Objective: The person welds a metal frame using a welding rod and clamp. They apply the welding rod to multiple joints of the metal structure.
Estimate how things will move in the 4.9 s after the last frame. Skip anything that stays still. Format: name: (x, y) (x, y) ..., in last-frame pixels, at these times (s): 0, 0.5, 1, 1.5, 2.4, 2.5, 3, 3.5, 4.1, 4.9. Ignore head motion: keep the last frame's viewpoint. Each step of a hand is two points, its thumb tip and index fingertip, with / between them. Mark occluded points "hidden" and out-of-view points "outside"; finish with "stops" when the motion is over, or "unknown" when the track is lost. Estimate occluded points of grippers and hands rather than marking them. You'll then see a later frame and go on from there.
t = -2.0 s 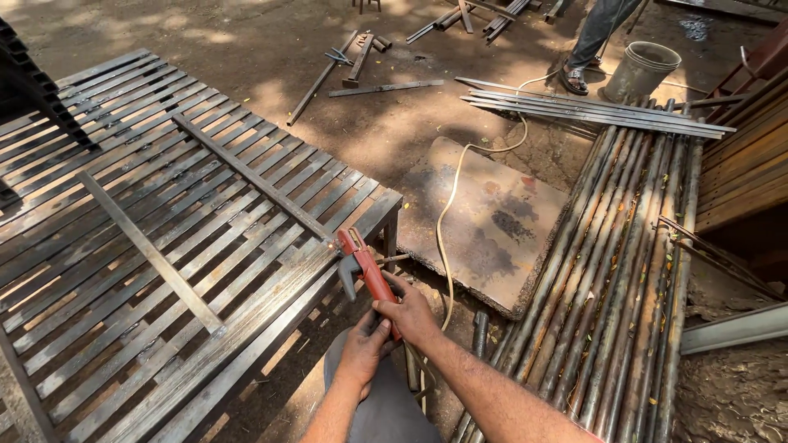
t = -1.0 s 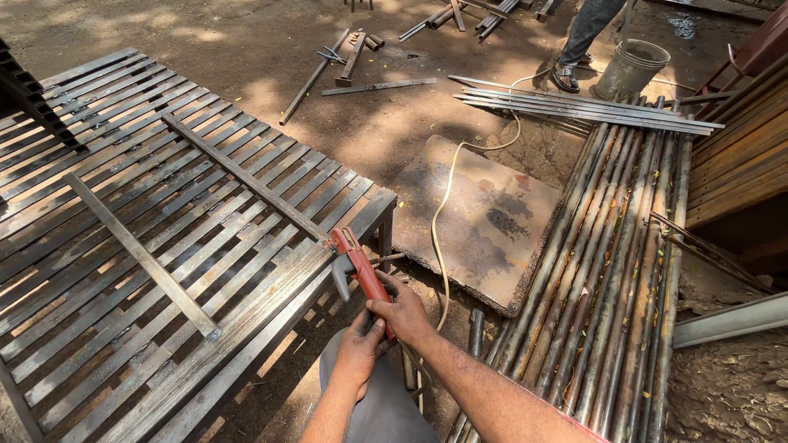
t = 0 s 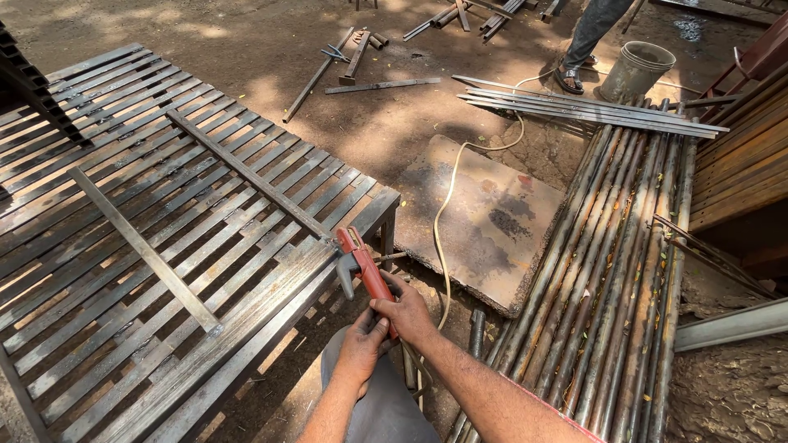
left hand: (385, 319)/(379, 303) (392, 312)/(391, 295) (391, 312)/(389, 294) (389, 312)/(388, 294) (391, 314)/(395, 298) (395, 313)/(396, 298) (393, 310)/(390, 294) stops

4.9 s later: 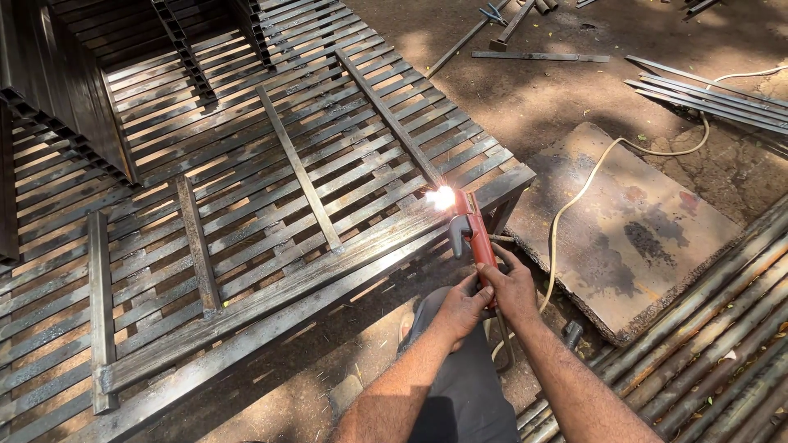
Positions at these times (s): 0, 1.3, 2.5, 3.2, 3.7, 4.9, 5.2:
red welding electrode holder: (479, 239) (477, 236) (477, 235) (492, 250) (485, 248) stops
left hand: (494, 287)/(494, 271) (492, 285)/(493, 269) (492, 288)/(488, 266) (504, 306)/(504, 286) (501, 305)/(499, 283) (499, 302)/(496, 278) (499, 302)/(495, 278)
right hand: (481, 267)/(490, 245) (479, 264)/(488, 242) (479, 263)/(489, 240) (496, 279)/(505, 256) (490, 277)/(498, 254) stops

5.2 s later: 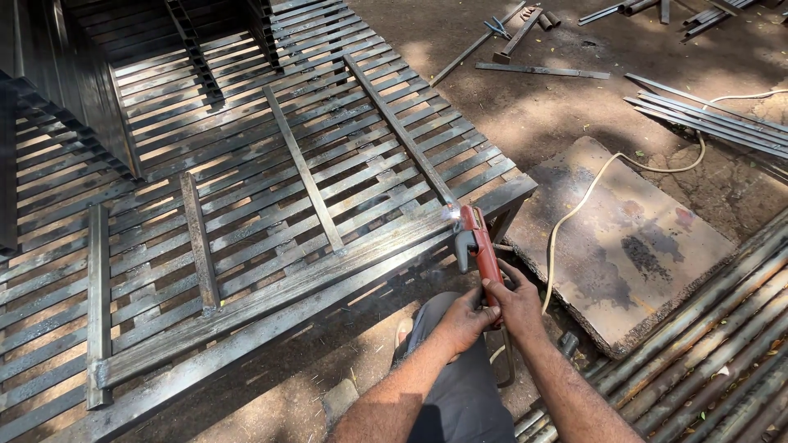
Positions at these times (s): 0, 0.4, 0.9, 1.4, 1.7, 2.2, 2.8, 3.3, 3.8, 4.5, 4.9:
left hand: (499, 309)/(495, 285) (499, 310)/(495, 284) (498, 308)/(491, 280) (496, 305)/(491, 282) (497, 308)/(490, 277) (497, 305)/(489, 278) (497, 303)/(488, 278) (497, 306)/(484, 274) stops

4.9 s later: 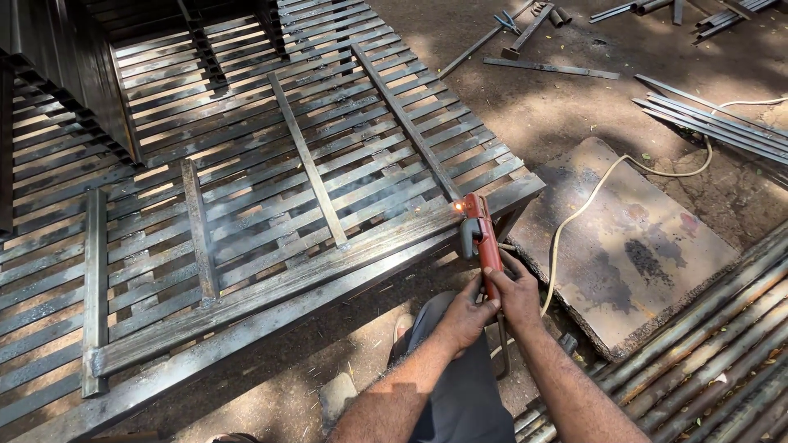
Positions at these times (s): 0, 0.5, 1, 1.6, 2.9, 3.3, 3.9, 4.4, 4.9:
red welding electrode holder: (488, 245) (484, 243) (487, 243) (493, 253) (490, 256) (508, 274) (468, 298) (447, 345) (476, 356)
left hand: (500, 302)/(484, 270) (499, 301)/(483, 269) (500, 298)/(486, 268) (511, 317)/(496, 279) (505, 316)/(495, 282) (514, 359)/(480, 317) (508, 395)/(494, 364) (428, 425)/(422, 402) (316, 302)/(292, 262)
right hand: (488, 270)/(495, 250) (487, 267)/(494, 247) (488, 265)/(496, 246) (498, 280)/(504, 261) (493, 281)/(501, 261) (524, 288)/(494, 286) (505, 324)/(469, 301) (450, 344)/(439, 340) (475, 377)/(466, 346)

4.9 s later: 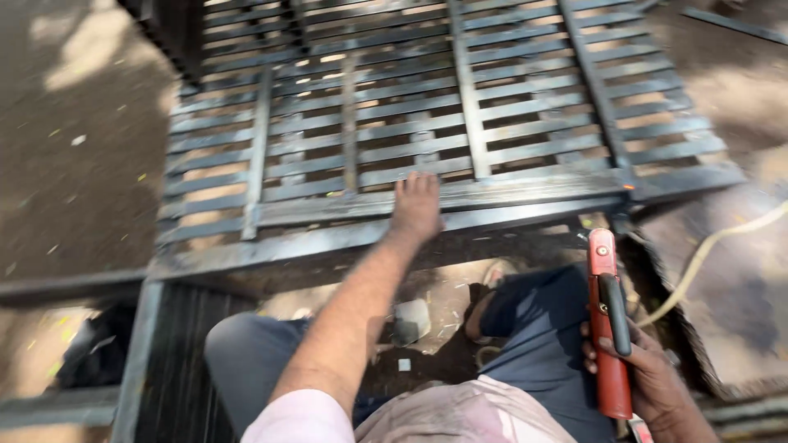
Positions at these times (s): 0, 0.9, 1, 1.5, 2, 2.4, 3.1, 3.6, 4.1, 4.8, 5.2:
red welding electrode holder: (608, 322) (651, 261) (651, 251) (656, 235) (669, 235) (670, 234) (712, 236) (717, 234) (715, 237) (714, 239) (698, 241)
steel frame with four crossbars: (449, 196) (465, 183) (466, 181) (468, 182) (470, 181) (471, 185) stops
right hand: (605, 341)/(594, 310) (632, 286)/(667, 278) (635, 282)/(669, 274) (636, 263)/(668, 254) (650, 263)/(681, 255) (654, 265)/(681, 258) (736, 294)/(757, 247) (741, 283)/(761, 242) (732, 285)/(751, 242) (731, 285)/(749, 247) (724, 285)/(741, 249)

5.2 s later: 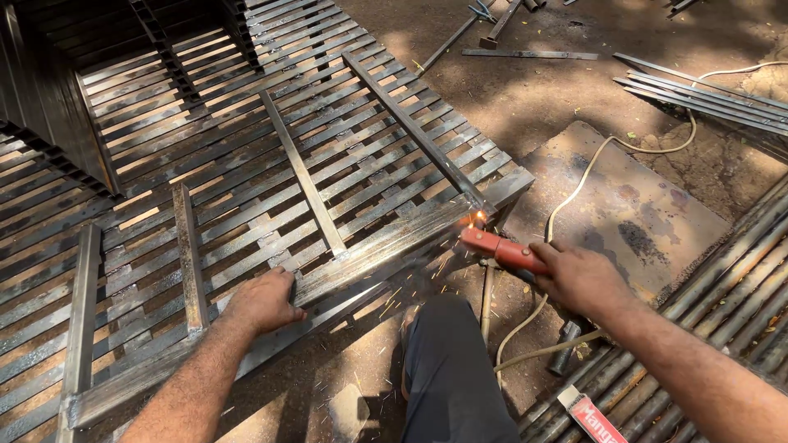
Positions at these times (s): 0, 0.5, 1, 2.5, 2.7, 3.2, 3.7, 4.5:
red welding electrode holder: (507, 251) (510, 243) (512, 241) (516, 244) (505, 270) (540, 339) (532, 328) (311, 333)
left hand: (305, 320)/(288, 287) (303, 320)/(287, 290) (305, 319)/(288, 286) (306, 322)/(289, 286) (309, 320)/(291, 290) (307, 318)/(294, 288) (551, 431)/(535, 366) (411, 351)/(413, 336)
right hand: (538, 280)/(536, 246) (538, 278)/(539, 241) (536, 274)/(539, 241) (539, 276)/(540, 244) (533, 302)/(534, 264) (545, 350)/(540, 323) (557, 363)/(515, 321) (293, 368)/(321, 322)

